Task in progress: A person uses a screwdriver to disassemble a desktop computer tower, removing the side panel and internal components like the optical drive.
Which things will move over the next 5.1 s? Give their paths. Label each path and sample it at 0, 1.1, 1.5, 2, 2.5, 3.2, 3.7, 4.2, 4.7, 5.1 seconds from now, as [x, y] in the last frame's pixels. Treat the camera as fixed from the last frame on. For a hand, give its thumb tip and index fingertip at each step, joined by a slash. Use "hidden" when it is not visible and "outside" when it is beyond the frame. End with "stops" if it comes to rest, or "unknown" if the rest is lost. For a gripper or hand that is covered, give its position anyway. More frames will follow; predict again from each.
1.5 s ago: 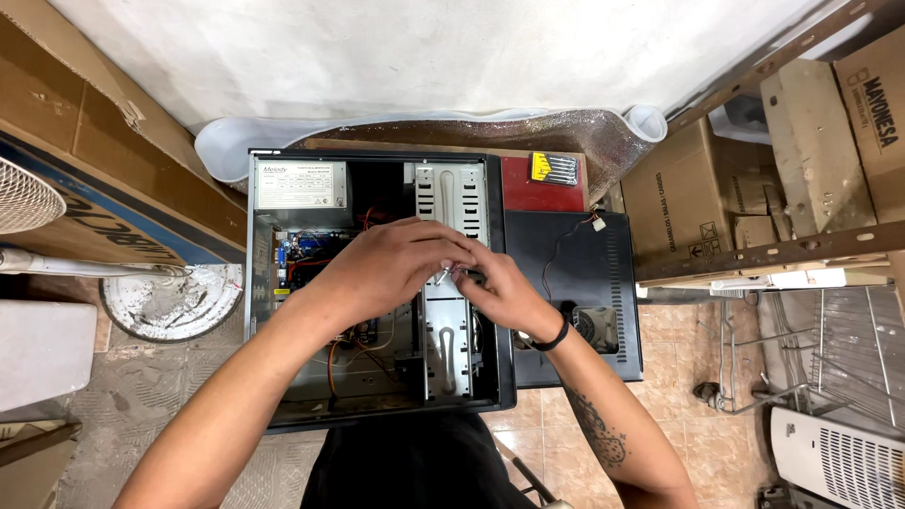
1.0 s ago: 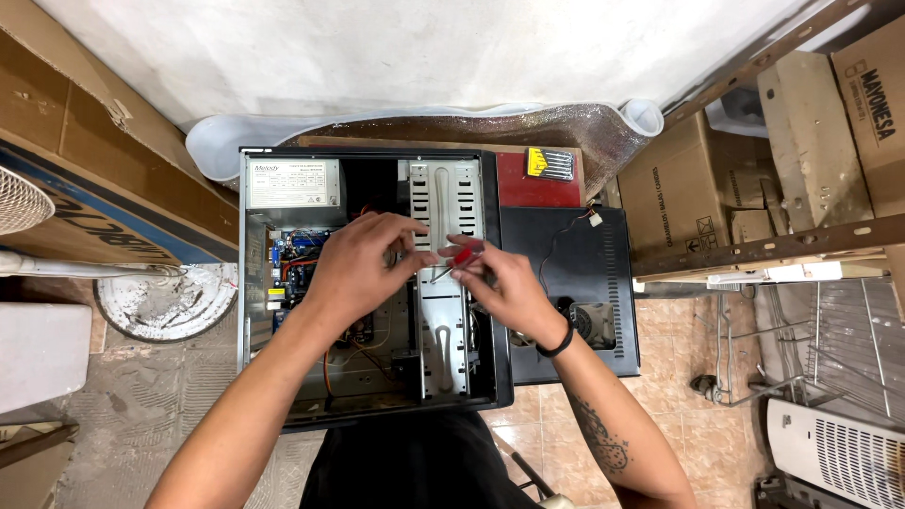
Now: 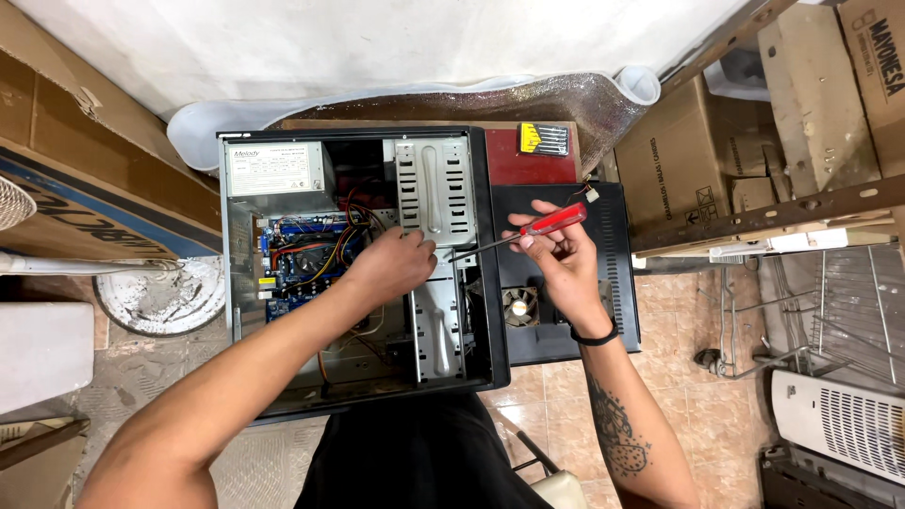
red-handled screwdriver: [526, 230] [520, 274] [569, 179] [533, 141] [535, 135] [567, 144] [561, 129] [471, 105] [448, 100] [419, 102]
left hand: [412, 260]/[417, 264] [503, 251]/[505, 266] [411, 266]/[414, 259] [348, 296]/[347, 291] [356, 299]/[357, 296] [382, 267]/[382, 258] [382, 180]/[387, 171] [402, 176]/[394, 154] [402, 175]/[394, 153] [386, 159]/[388, 140]
right hand: [524, 241]/[534, 203] [516, 269]/[517, 265] [555, 187]/[559, 185] [534, 149]/[535, 142] [535, 143]/[540, 143] [559, 150]/[562, 135] [555, 133]/[566, 99] [467, 106]/[472, 90] [442, 104]/[445, 87] [403, 114]/[403, 95]

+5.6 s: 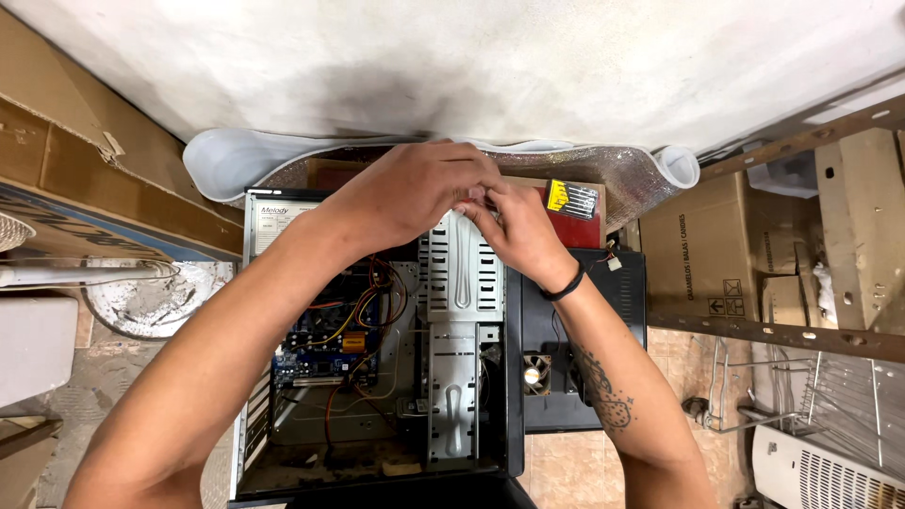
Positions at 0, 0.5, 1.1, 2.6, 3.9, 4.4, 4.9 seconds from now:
red-handled screwdriver: [475, 195] hidden hidden hidden [476, 189] [476, 187] [464, 180]
left hand: [475, 179]/[494, 195] [467, 190]/[488, 175] [483, 208]/[484, 188] [487, 182]/[495, 181] [467, 171]/[499, 179] [486, 180]/[505, 173] [498, 189]/[487, 160]
right hand: [461, 200]/[474, 204] [462, 205]/[469, 209] [465, 208]/[468, 221] [466, 206]/[461, 205] [476, 205]/[465, 181] [459, 198]/[466, 170] [463, 195]/[476, 167]

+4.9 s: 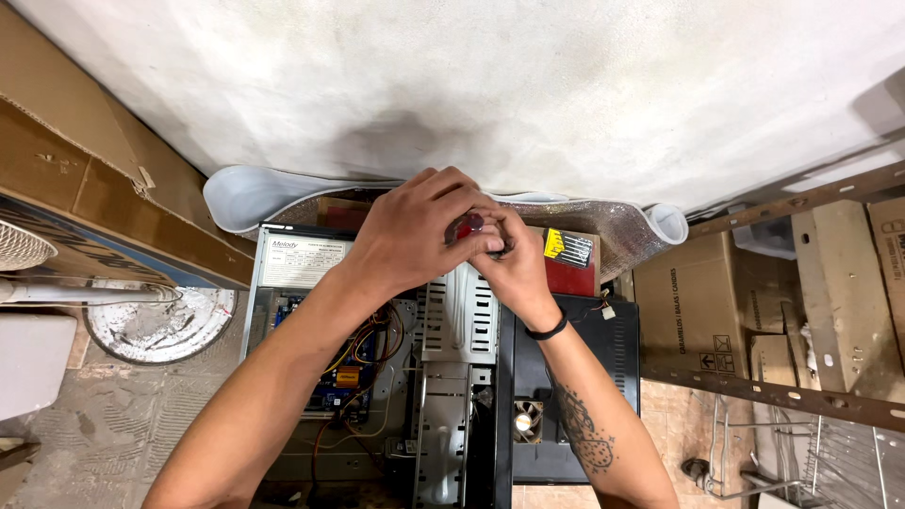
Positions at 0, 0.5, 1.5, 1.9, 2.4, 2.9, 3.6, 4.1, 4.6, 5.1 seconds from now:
red-handled screwdriver: [465, 228] [469, 229] [469, 230] [476, 236] [483, 230] [567, 227] [541, 327] [592, 297] [565, 244] [584, 244]
left hand: [496, 239]/[487, 211] [491, 235]/[477, 214] [494, 239]/[475, 218] [427, 245]/[439, 237] [435, 252]/[431, 256] [458, 243]/[454, 244] [524, 285]/[519, 305] [446, 329]/[449, 327] [384, 348]/[387, 345] [382, 346]/[386, 340]
right hand: [464, 241]/[477, 216] [469, 244]/[476, 213] [464, 245]/[473, 214] [472, 249]/[461, 234] [479, 241]/[479, 195] [548, 234]/[554, 198] [524, 308]/[526, 304] [576, 289]/[577, 282] [556, 246]/[561, 242] [577, 252]/[582, 233]

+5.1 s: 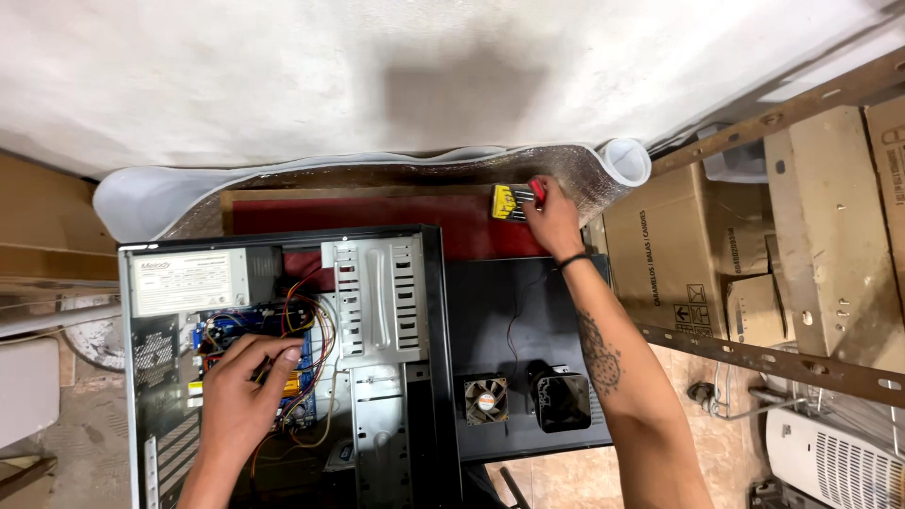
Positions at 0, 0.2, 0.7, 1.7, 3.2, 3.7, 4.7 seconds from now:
red-handled screwdriver: [537, 192] [528, 211] [497, 285] [472, 300] hidden hidden hidden
left hand: [293, 354]/[302, 344] [295, 335]/[299, 315] [339, 332]/[334, 295] [289, 408]/[293, 371] [372, 279]/[317, 240] [338, 256]/[339, 243] [333, 258]/[333, 273]
right hand: [529, 202]/[535, 179] [515, 215]/[518, 207] [481, 268]/[474, 261] [472, 309]/[473, 286] [453, 270]/[462, 248] [452, 241]/[461, 219] [420, 256]/[453, 221]

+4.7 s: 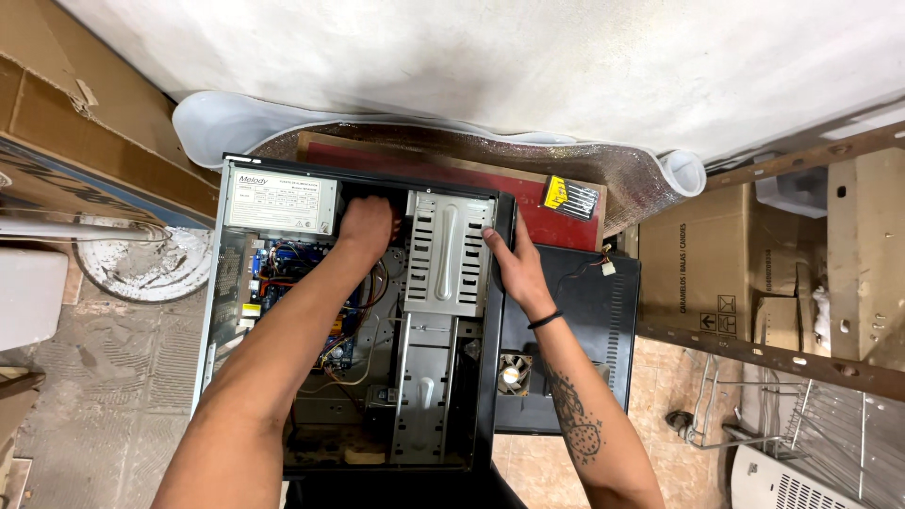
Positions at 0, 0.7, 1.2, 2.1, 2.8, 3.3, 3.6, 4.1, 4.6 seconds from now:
silver optical drive with yellow label: hidden hidden [525, 213] [589, 258] [615, 375] [625, 328] [628, 317] [609, 301] [614, 302]
left hand: [378, 221]/[376, 236] [446, 212]/[400, 189] [435, 202]/[410, 190] [429, 221]/[408, 202] [608, 393]/[549, 338] [596, 324]/[566, 292] [610, 316]/[580, 290] [581, 303]/[569, 279] [586, 311]/[570, 277]
right hand: [483, 226]/[512, 203] [497, 216]/[513, 198] [511, 241]/[526, 193] [615, 294]/[636, 264] [583, 419]/[583, 408] [659, 369]/[659, 351] [660, 352]/[660, 336] [622, 340]/[634, 326] [632, 345]/[640, 333]

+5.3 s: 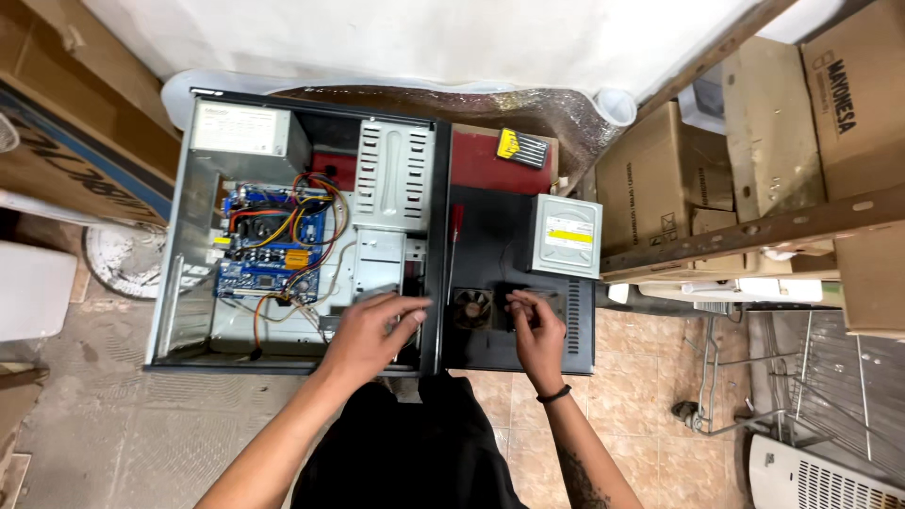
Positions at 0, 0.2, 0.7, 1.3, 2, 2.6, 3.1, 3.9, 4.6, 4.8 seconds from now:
thin beige cable: [331, 290] [331, 290] [331, 290] [331, 290] [331, 290] [331, 290] [359, 309] [333, 265] [366, 254] [362, 251]
left hand: [417, 311]/[432, 298] [349, 306]/[360, 294] [354, 253]/[358, 237] [291, 243]/[306, 233] [204, 267]/[213, 256] [167, 253]/[181, 243] [179, 259]/[187, 248] [179, 253]/[190, 244] [183, 253]/[196, 244] [218, 263]/[225, 253]
right hand: [518, 302]/[514, 290] [481, 299]/[476, 286] [458, 262]/[452, 252] [467, 256]/[463, 247] [336, 269]/[329, 262] [232, 301]/[242, 288] [253, 302]/[258, 297] [234, 304]/[245, 297] [316, 309]/[324, 309] [314, 305]/[329, 301]

